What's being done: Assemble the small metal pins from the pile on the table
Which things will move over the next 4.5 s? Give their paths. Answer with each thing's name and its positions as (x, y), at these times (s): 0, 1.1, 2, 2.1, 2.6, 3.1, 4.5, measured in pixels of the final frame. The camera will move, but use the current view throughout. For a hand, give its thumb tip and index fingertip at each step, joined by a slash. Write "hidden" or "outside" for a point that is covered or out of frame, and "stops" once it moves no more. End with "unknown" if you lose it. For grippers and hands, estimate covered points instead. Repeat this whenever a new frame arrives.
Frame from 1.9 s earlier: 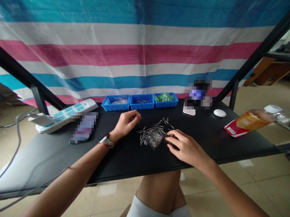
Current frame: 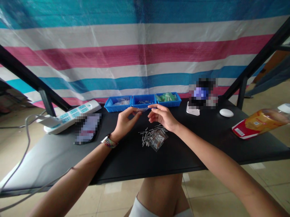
left hand: (141, 113)/(141, 112) (134, 113)/(136, 110) (141, 116)/(142, 114) (144, 118)/(144, 115) (146, 120)/(145, 121) stops
right hand: (152, 110)/(150, 108) (166, 122)/(161, 122) (156, 114)/(156, 114) (155, 114)/(155, 114) (153, 115)/(154, 115) (151, 116)/(154, 118) (152, 118)/(155, 117)

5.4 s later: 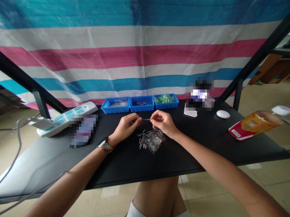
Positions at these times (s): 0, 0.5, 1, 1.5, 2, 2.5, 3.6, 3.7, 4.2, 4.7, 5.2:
small metal pin: (146, 119) (147, 119) (146, 119) (146, 99) hidden hidden hidden hidden hidden hidden hidden
left hand: (143, 119)/(140, 125) (142, 121)/(141, 122) (142, 120)/(140, 124) (141, 120)/(140, 124) (141, 119)/(139, 125) (143, 121)/(142, 123) (140, 118)/(139, 123) (140, 117)/(138, 124) (141, 118)/(139, 119) (140, 117)/(138, 123) (139, 116)/(138, 124)
right hand: (149, 121)/(153, 121) (149, 121)/(153, 120) (149, 121)/(153, 120) (150, 100)/(150, 100) (147, 131)/(143, 131) (147, 123)/(147, 121) (145, 116)/(147, 116) (145, 117)/(147, 116) (145, 115)/(147, 117) (146, 118)/(149, 117) (150, 114)/(150, 114)

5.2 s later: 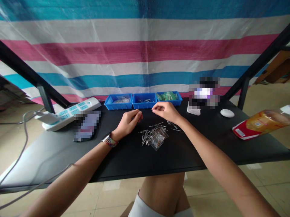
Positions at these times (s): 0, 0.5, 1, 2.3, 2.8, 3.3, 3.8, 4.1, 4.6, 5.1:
left hand: (142, 113)/(141, 120) (143, 113)/(141, 121) (146, 118)/(144, 119) (141, 112)/(138, 121) (141, 114)/(136, 123) (142, 115)/(136, 123) (144, 117)/(145, 116) (144, 115)/(143, 114) (142, 113)/(139, 118) (143, 115)/(141, 116)
right hand: (153, 111)/(152, 111) (150, 124)/(146, 125) (149, 111)/(148, 111) (147, 111)/(150, 111) (159, 115)/(159, 116) (163, 122)/(161, 123) (150, 117)/(152, 115) (149, 117)/(151, 115) (148, 115)/(151, 114) (148, 112)/(151, 113)

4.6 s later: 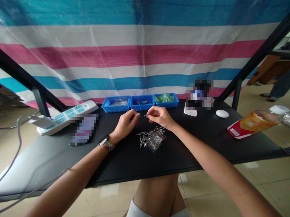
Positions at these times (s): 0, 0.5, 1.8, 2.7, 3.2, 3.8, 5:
left hand: (140, 115)/(137, 121) (141, 117)/(139, 118) (140, 117)/(140, 118) (142, 120)/(143, 118) (141, 118)/(140, 122) (141, 118)/(139, 118) (140, 115)/(137, 121)
right hand: (146, 117)/(149, 116) (146, 114)/(148, 115) (156, 124)/(155, 124) (148, 118)/(150, 117) (147, 117)/(149, 115) (147, 114)/(149, 116) (146, 115)/(150, 114)

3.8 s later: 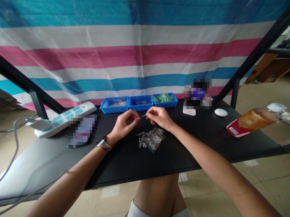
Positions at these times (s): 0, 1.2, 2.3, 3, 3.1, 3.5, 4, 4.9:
left hand: (140, 118)/(138, 119) (138, 116)/(136, 122) (137, 117)/(130, 124) (142, 122)/(143, 121) (142, 122)/(143, 120) (141, 119)/(140, 123) stops
right hand: (145, 114)/(147, 116) (144, 115)/(148, 115) (163, 125)/(164, 124) (145, 121)/(147, 121) (145, 121)/(147, 121) (147, 118)/(150, 117) (147, 119)/(148, 118) (147, 116)/(148, 116)

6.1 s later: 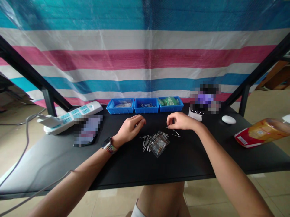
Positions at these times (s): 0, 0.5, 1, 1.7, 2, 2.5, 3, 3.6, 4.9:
small metal pin: (165, 127) (155, 122) (152, 122) (151, 121) (151, 121) (152, 107) hidden hidden hidden
small clear plastic bag: hidden hidden hidden hidden hidden hidden hidden (164, 133) (150, 121)
right hand: (168, 127)/(168, 126) (160, 124)/(160, 124) (154, 123)/(155, 121) (153, 120)/(155, 121) (153, 122)/(155, 121) (154, 109)/(154, 108) (160, 132)/(161, 130) (164, 139)/(161, 136) (152, 125)/(153, 123)

